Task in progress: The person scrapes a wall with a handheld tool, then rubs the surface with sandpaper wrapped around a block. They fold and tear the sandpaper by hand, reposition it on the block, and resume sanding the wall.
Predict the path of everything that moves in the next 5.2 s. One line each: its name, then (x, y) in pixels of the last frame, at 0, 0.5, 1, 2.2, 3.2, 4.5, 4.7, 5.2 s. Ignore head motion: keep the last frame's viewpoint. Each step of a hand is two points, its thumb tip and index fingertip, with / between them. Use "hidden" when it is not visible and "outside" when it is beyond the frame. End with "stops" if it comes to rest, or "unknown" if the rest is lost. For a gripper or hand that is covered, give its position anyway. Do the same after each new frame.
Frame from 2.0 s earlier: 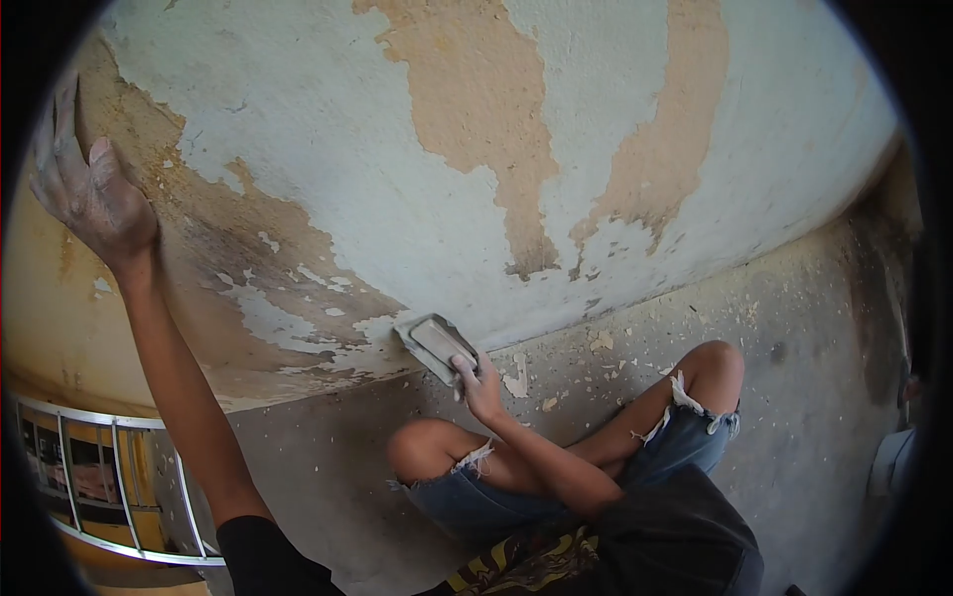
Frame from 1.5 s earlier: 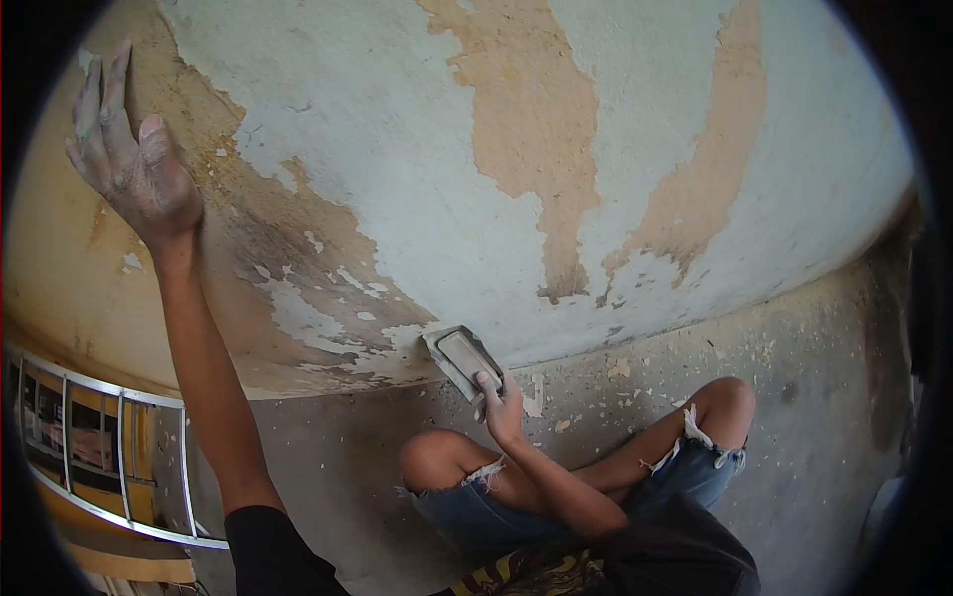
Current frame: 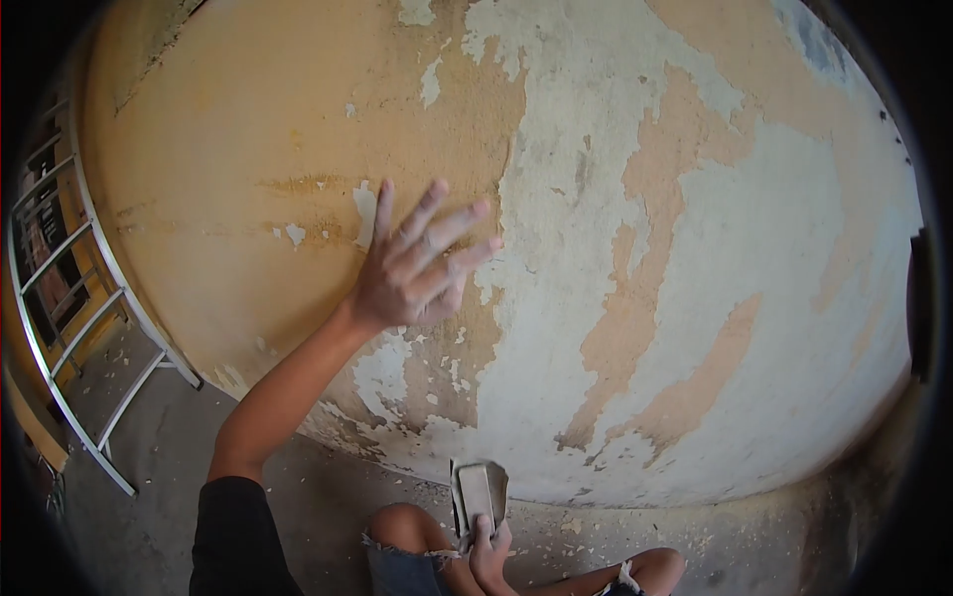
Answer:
rectangular sanding block: (475, 496) (554, 490) (573, 510) (627, 524) (757, 400) (397, 479) (496, 453) (522, 445)
folded sandpaper sheet: (494, 486) (574, 480) (594, 498) (649, 517) (783, 374) (401, 502) (493, 478) (517, 476)
left hand: (462, 278)/(493, 243) (483, 328)/(511, 291) (476, 319)/(505, 299) (387, 466)/(376, 424) outside/(339, 589) (395, 561)/(382, 541) (424, 529)/(416, 516) (410, 469)/(410, 459)
right hand: (485, 516)/(480, 522) (563, 507)/(551, 510) (580, 526)/(568, 531) (633, 547)/(619, 552) (776, 441)/(754, 451) (427, 486)/(434, 480) (516, 461)/(511, 465) (554, 452)/(528, 434)

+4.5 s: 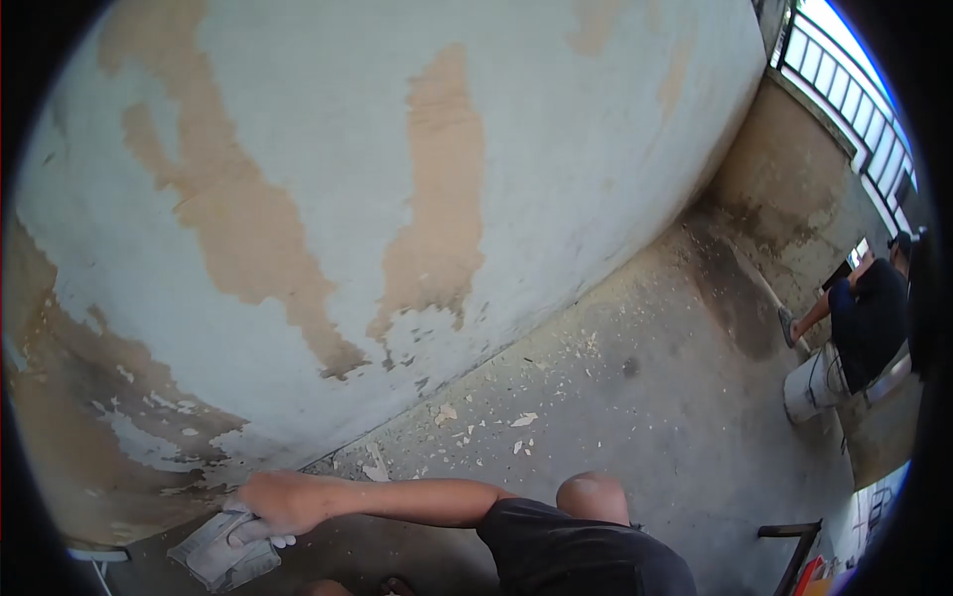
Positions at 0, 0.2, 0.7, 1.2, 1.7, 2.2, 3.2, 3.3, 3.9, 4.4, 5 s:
rectangular sanding block: (220, 548) (237, 481) (213, 488) (278, 449) (279, 456) (274, 436) (255, 402) (258, 399) (158, 356) (147, 310) (76, 292)
folded sandpaper sheet: (244, 566) (260, 507) (243, 523) (301, 479) (297, 487) (285, 468) (253, 365) (262, 360) (176, 312) (169, 262) (96, 249)
left hand: (331, 579)/(308, 568) (310, 545)/(299, 532) (195, 555)/(199, 533) unknown
right hand: (243, 536)/(251, 517) (261, 474)/(275, 468) (256, 464)/(236, 444) (321, 439)/(335, 426) (313, 436)/(331, 419) (312, 433)/(329, 422) (293, 412)/(298, 419) (293, 415)/(294, 423) (177, 389)/(195, 421) (162, 341)/(176, 374) (78, 327)/(100, 360)

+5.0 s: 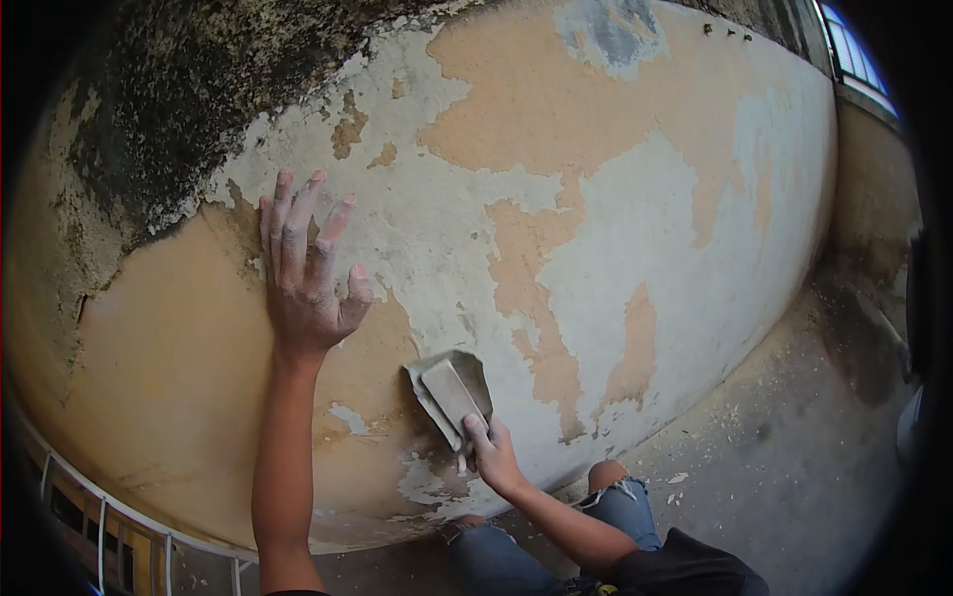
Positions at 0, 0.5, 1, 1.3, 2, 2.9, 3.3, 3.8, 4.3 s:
rectangular sanding block: (453, 398) (489, 444) (483, 429) (487, 441) (469, 400) (485, 441) (481, 437) (484, 422) (471, 389)
folded sandpaper sheet: (471, 378) (506, 428) (498, 412) (502, 424) (486, 381) (498, 425) (496, 421) (503, 405) (491, 369)
left hand: (351, 259)/(343, 196) (357, 261)/(351, 196) (363, 259)/(356, 194) (363, 260)/(354, 194) (368, 267)/(359, 197) (399, 404)/(388, 383) (396, 382)/(374, 369) (399, 370)/(378, 360) (401, 375)/(377, 365)
right hand: (468, 416)/(463, 430) (503, 452)/(500, 466) (496, 441)/(493, 453) (499, 451)/(491, 457) (483, 419)/(479, 432) (496, 449)/(492, 452) (492, 446)/(491, 448) (500, 432)/(496, 449) (491, 413)/(482, 428)

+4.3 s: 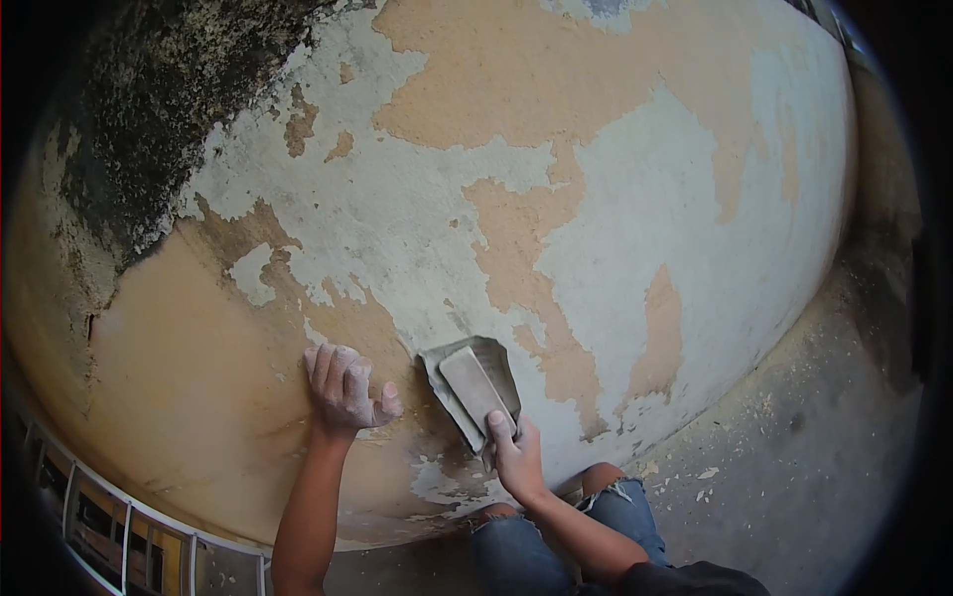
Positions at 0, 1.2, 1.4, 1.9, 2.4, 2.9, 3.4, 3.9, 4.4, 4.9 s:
rectangular sanding block: (475, 390) (478, 396) (492, 428) (497, 438) (477, 419) (453, 389) (468, 390) (498, 408) (504, 421) (509, 396)
folded sandpaper sheet: (496, 368) (497, 374) (511, 409) (513, 418) (493, 398) (469, 363) (490, 366) (518, 389) (523, 403) (531, 376)
right hand: (495, 417)/(489, 431) (496, 418)/(490, 434) (509, 444)/(508, 460) (509, 456)/(510, 472) (495, 441)/(497, 449) (473, 416)/(477, 433) (487, 418)/(484, 432) (514, 433)/(509, 452) (518, 427)/(516, 445) (527, 418)/(522, 441)

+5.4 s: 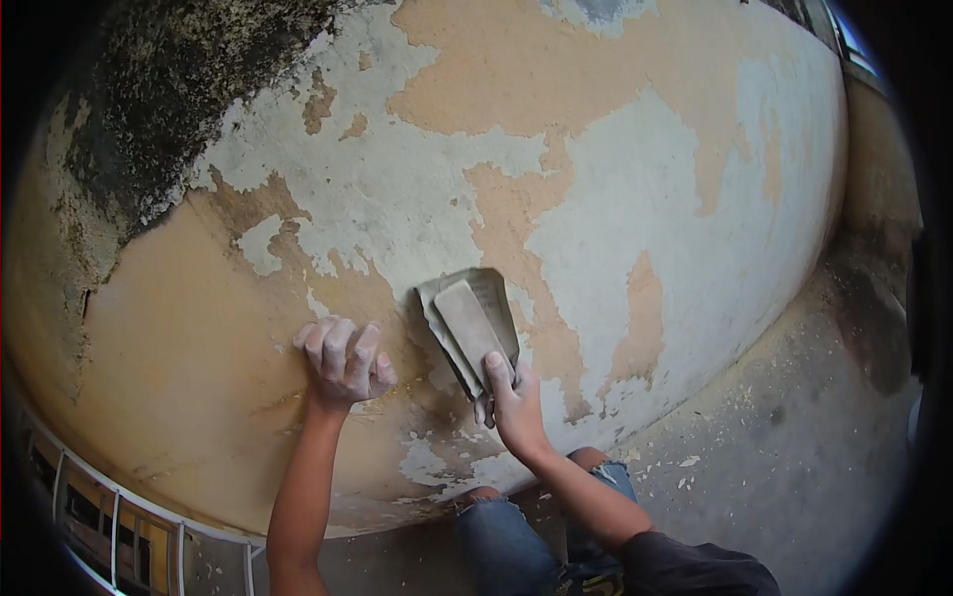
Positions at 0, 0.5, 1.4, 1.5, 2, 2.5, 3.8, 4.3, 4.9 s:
rectangular sanding block: (472, 331) (472, 330) (484, 365) (496, 387) (503, 347) (520, 327) (543, 373) (551, 402) (555, 514)
folded sandpaper sheet: (494, 307) (493, 306) (504, 347) (514, 370) (525, 324) (543, 307) (558, 355) (566, 387) (525, 492)
left hand: (381, 355)/(367, 329) (399, 368)/(401, 338) (390, 357)/(396, 329) unknown
right hand: (492, 355)/(489, 380) (493, 351)/(487, 376) (498, 383)/(496, 405) (505, 391)/(498, 405) (521, 367)/(516, 388) (540, 354)/(537, 373) (559, 382)/(551, 397) (563, 410)/(557, 419) (546, 512)/(553, 483)

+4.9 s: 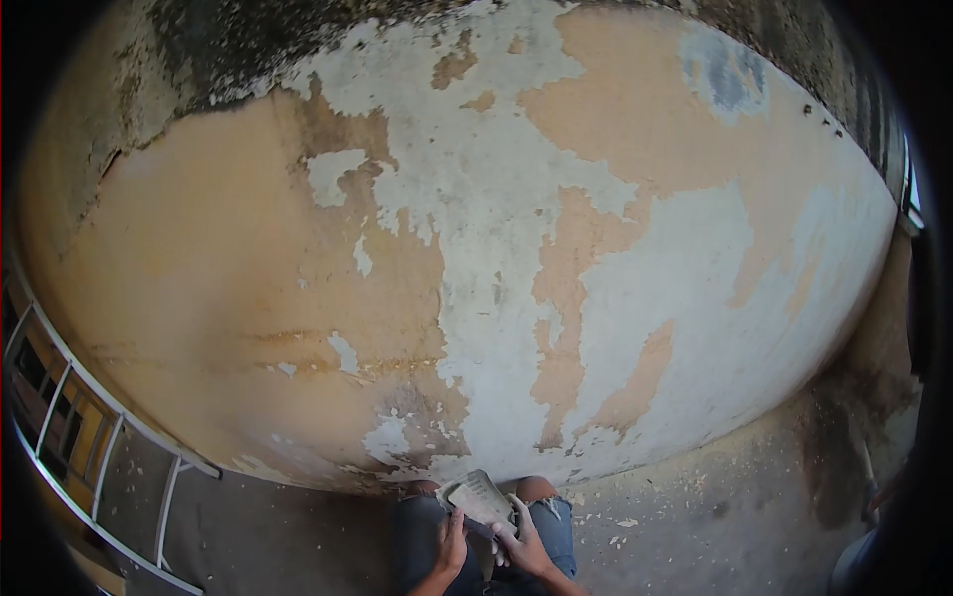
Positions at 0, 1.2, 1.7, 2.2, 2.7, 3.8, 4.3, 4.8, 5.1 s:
rectangular sanding block: (502, 530) (455, 371) (488, 347) (473, 339) (463, 317) (491, 389) (451, 354) (452, 395) (450, 366)
right hand: (495, 526)/(509, 501) (473, 367)/(490, 365) (505, 342)/(519, 345) (502, 337)/(517, 346) (489, 317)/(504, 327) (483, 414)/(496, 398) (447, 372)/(452, 371) (451, 404)/(451, 407) (449, 382)/(450, 388)

